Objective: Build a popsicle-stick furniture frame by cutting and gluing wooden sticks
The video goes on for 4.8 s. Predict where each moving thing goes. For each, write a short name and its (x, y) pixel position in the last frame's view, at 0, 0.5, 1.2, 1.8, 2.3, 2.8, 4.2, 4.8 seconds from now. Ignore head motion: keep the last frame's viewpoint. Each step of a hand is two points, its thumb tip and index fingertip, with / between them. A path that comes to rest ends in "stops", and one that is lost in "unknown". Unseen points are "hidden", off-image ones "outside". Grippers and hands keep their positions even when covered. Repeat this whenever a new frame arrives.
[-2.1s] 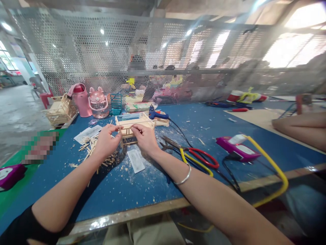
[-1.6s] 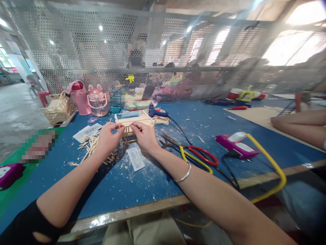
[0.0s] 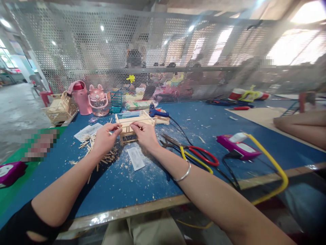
blue hot glue gun: (158, 112) (158, 112) (158, 112) (156, 111) (155, 109) (166, 104) (155, 137) (151, 125)
left hand: (120, 129)/(121, 127) (121, 129)/(123, 127) (121, 127)/(123, 122) (116, 136)/(118, 144) (117, 138)/(115, 150) (120, 142)/(113, 147) (120, 141)/(111, 141) (122, 145)/(114, 144)
right hand: (132, 125)/(128, 128) (131, 125)/(128, 128) (136, 126)/(131, 127) (160, 114)/(158, 109) (157, 115)/(156, 113) (162, 110)/(160, 109) (154, 142)/(151, 150) (150, 132)/(149, 138)

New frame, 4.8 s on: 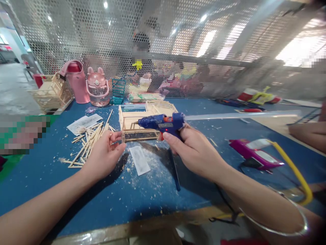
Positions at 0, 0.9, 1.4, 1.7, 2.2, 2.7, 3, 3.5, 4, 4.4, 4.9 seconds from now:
blue hot glue gun: (166, 123) (165, 122) (165, 126) (165, 128) (156, 128) (157, 128) (156, 128) (157, 128) (167, 127) (170, 129) (191, 95)
left hand: (125, 144)/(114, 143) (125, 145)/(116, 144) (125, 145)/(115, 144) (126, 145)/(116, 144) (126, 145)/(118, 143) (126, 144)/(117, 143) (126, 145)/(118, 143) (126, 145)/(116, 143) (126, 145)/(119, 142) (126, 145)/(117, 143) (129, 148)/(118, 158)
right hand: (165, 132)/(161, 140) (164, 130)/(159, 132) unknown

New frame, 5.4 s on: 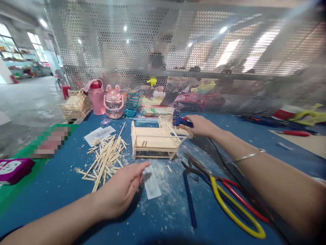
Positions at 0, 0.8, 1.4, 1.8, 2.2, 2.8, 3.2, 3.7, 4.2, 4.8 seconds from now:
short wooden stick: hidden (150, 150) (142, 140) (141, 141) (141, 140) (142, 140) (143, 140) (144, 140) (145, 139) (142, 140)
left hand: (140, 176)/(153, 167) (146, 154)/(145, 154) (131, 147)/(134, 139) (130, 147)/(135, 140) (131, 148)/(136, 140) (132, 150)/(137, 139) (133, 151)/(133, 146) (145, 164)/(139, 163) (147, 162)/(143, 159) (127, 144)/(125, 148)
right hand: (183, 126)/(185, 120) (153, 151)/(148, 152) (153, 142)/(147, 139) (150, 143)/(143, 140) (151, 143)/(145, 139) (152, 145)/(146, 139) (155, 145)/(149, 139) (154, 146)/(147, 139) (154, 146)/(146, 139) (170, 142)/(167, 142)

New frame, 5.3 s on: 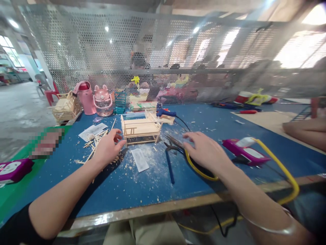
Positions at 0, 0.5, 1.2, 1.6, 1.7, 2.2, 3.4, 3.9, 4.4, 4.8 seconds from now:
yellow-handled scissors: (190, 157) (188, 153) (192, 146) stops
blue-handled cutting pliers: (169, 160) (169, 160) (170, 147) (173, 160) stops
left hand: (125, 140)/(122, 133) (126, 138)/(123, 129) (127, 139)/(123, 130) (126, 141)/(124, 136) (126, 141)/(124, 143) (111, 128)/(111, 135) (121, 133)/(120, 142) (118, 139)/(115, 140) (125, 136)/(121, 145) (118, 131)/(113, 141)
right hand: (185, 141)/(183, 138) (188, 157)/(188, 148) (169, 156)/(168, 152) (161, 130)/(162, 132) (160, 119)/(159, 120) (150, 129)/(149, 120) (150, 129)/(148, 122) (151, 130)/(147, 121) (151, 129)/(148, 119) (153, 128)/(151, 115)

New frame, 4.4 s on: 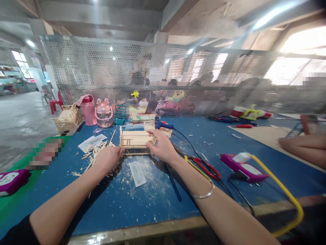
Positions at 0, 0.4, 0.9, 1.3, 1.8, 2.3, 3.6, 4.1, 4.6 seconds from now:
left hand: (123, 149)/(119, 157) (116, 143)/(111, 153) (119, 144)/(120, 146) (116, 143)/(117, 145) (122, 148)/(117, 149) (118, 148)/(115, 154) unknown
right hand: (148, 143)/(146, 133) (151, 142)/(149, 129) (153, 139)/(151, 141) (152, 139)/(151, 143) (151, 139)/(150, 143) (151, 139)/(150, 143) (149, 140)/(156, 148) stops

